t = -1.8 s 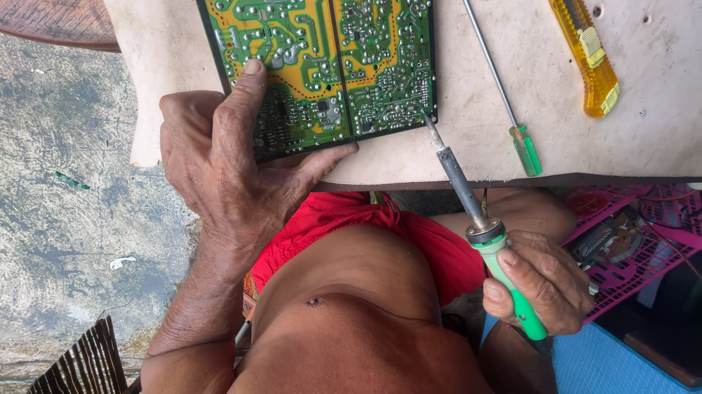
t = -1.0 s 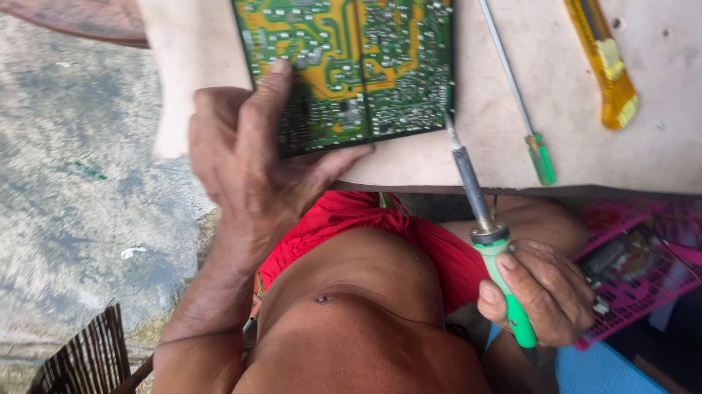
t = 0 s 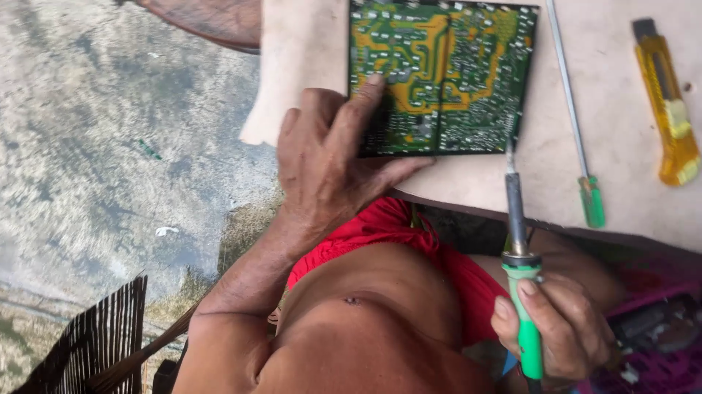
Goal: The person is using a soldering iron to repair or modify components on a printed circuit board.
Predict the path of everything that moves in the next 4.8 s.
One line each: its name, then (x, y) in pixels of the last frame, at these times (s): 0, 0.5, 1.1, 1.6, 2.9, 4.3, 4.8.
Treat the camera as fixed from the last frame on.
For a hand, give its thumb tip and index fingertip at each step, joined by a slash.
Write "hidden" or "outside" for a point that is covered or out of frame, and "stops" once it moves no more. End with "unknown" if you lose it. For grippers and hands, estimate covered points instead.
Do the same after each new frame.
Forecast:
green and yellow circuit board: (439, 77) (438, 72) (435, 72) (434, 74) (425, 85) (438, 67) (435, 67)
left hand: (427, 164)/(371, 78) (434, 157)/(374, 76) (433, 159)/(374, 76) (429, 162)/(370, 80) (418, 168)/(367, 77) (419, 117)/(373, 64) (415, 117)/(371, 64)
right hand: (506, 301)/(524, 286) (515, 299)/(527, 284) (522, 303)/(536, 285) (516, 305)/(534, 285) (514, 295)/(535, 275) (519, 310)/(538, 291) (518, 308)/(536, 290)

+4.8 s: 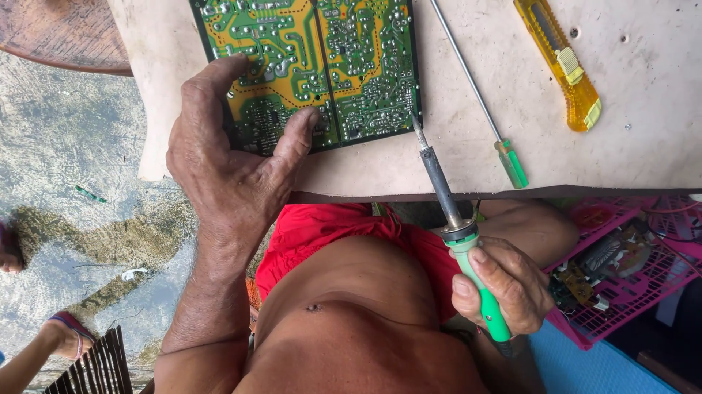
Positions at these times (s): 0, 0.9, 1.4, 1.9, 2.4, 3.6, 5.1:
green-handled soldering iron: (460, 230) (453, 228) (457, 228) (456, 226) (458, 234) (459, 234) (474, 229)
right hand: (464, 276)/(476, 255) (456, 271)/(465, 252) (458, 274)/(468, 253) (459, 273)/(468, 250) (460, 279)/(469, 260) (461, 280)/(473, 260) (493, 272)/(500, 248)

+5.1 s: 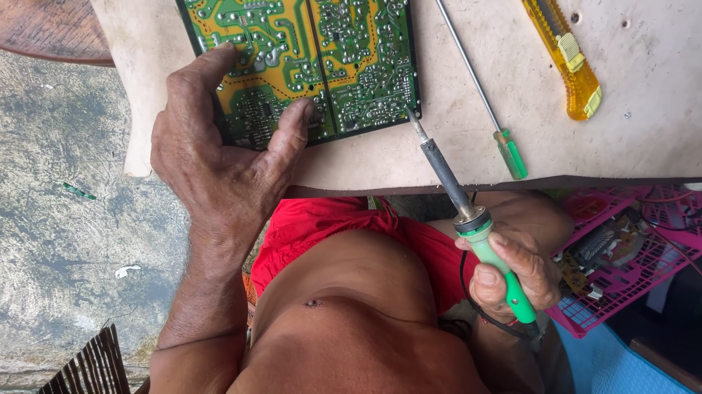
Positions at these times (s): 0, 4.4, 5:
green and yellow circuit board: (307, 46) hidden outside
green-handled soldering iron: (473, 221) (512, 232) (530, 228)
right hand: (492, 265)/(498, 240) (521, 289)/(540, 256) (534, 294)/(558, 260)

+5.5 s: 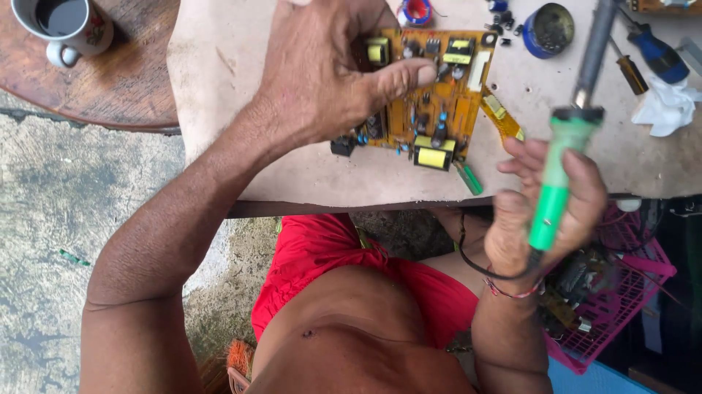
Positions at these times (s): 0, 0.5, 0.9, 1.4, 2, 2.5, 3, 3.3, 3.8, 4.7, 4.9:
green and yellow circuit board: (417, 96) (442, 133) (437, 140) (439, 136) (432, 124) (344, 114) (315, 119) (310, 124) stops
green-handled soldering iron: (577, 115) (557, 128) (550, 131) (549, 123) (553, 107) (449, 114) (405, 103) (399, 105) (395, 101) (461, 245) (463, 251)
left hand: (432, 64)/(385, 55) (450, 109)/(431, 87) (464, 128)/(427, 100) (456, 124)/(430, 98) (447, 125)/(423, 80) (369, 180)/(359, 141) (338, 168)/(334, 149) (326, 152)/(326, 155) (329, 161)/(320, 173) (231, 197)/(221, 161) (250, 184)/(231, 154)
right hand: (510, 199)/(569, 163) (498, 183)/(543, 173) (494, 187)/(536, 180) (498, 180)/(538, 169) (494, 165)/(536, 158) (426, 151)/(434, 153) (391, 138)/(392, 134) (386, 143)/(388, 134) (384, 142)/(383, 132) (459, 274)/(476, 262) (465, 283)/(482, 266)

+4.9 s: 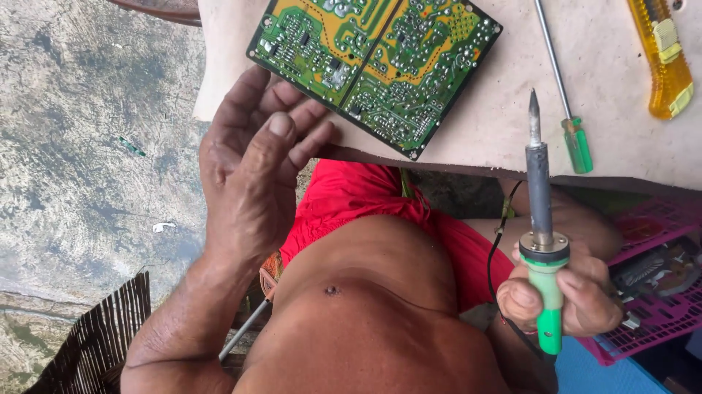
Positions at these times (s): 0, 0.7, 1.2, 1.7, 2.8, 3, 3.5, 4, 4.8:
green and yellow circuit board: (373, 46) (425, 67) outside outside outside stops
green-handled soldering iron: (544, 248) (517, 258) (497, 227) (479, 212) (475, 204) (481, 205) (508, 194) (506, 199) (484, 204)
left hand: (282, 120)/(265, 70) (333, 46)/(323, 87) (261, 54)/(272, 71) (262, 46)/(275, 70) (280, 47)/(272, 71) (280, 46)/(273, 69) (277, 46)/(268, 72) (278, 45)/(270, 71) (284, 45)/(275, 73)
right hand: (533, 288)/(566, 275) (507, 299)/(541, 284) (488, 271)/(519, 256) (472, 252)/(496, 237) (462, 238)/(484, 230) (477, 242)/(502, 230) (520, 234)/(539, 206) (517, 238)/(536, 213) (478, 243)/(504, 230)

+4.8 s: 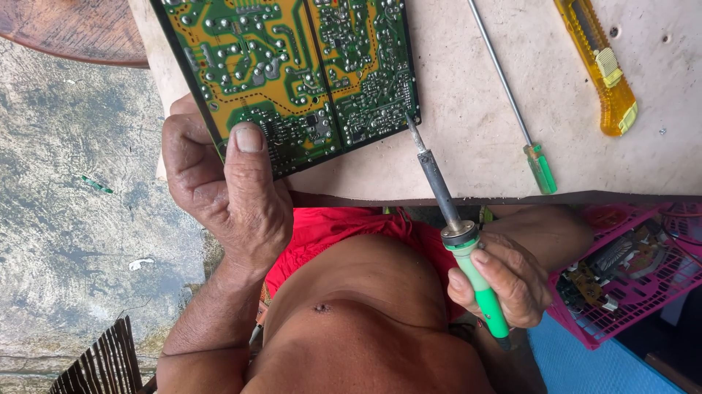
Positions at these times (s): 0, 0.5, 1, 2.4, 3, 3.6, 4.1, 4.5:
green-handled soldering iron: (460, 233) (447, 236) (452, 237) (491, 201) (489, 216) (481, 222) (457, 240) (456, 240)
left hand: (238, 131)/(233, 150) (239, 132)/(232, 149) (242, 131)/(235, 151) (232, 119)/(226, 131) (233, 118)/(229, 129) (240, 118)/(231, 131) stops
right hand: (459, 272)/(481, 258) (441, 267)/(453, 262) (446, 269)/(461, 263) (523, 232)/(523, 204) (512, 255)/(518, 226) (473, 270)/(496, 255) (460, 280)/(482, 265) (457, 279)/(480, 265)

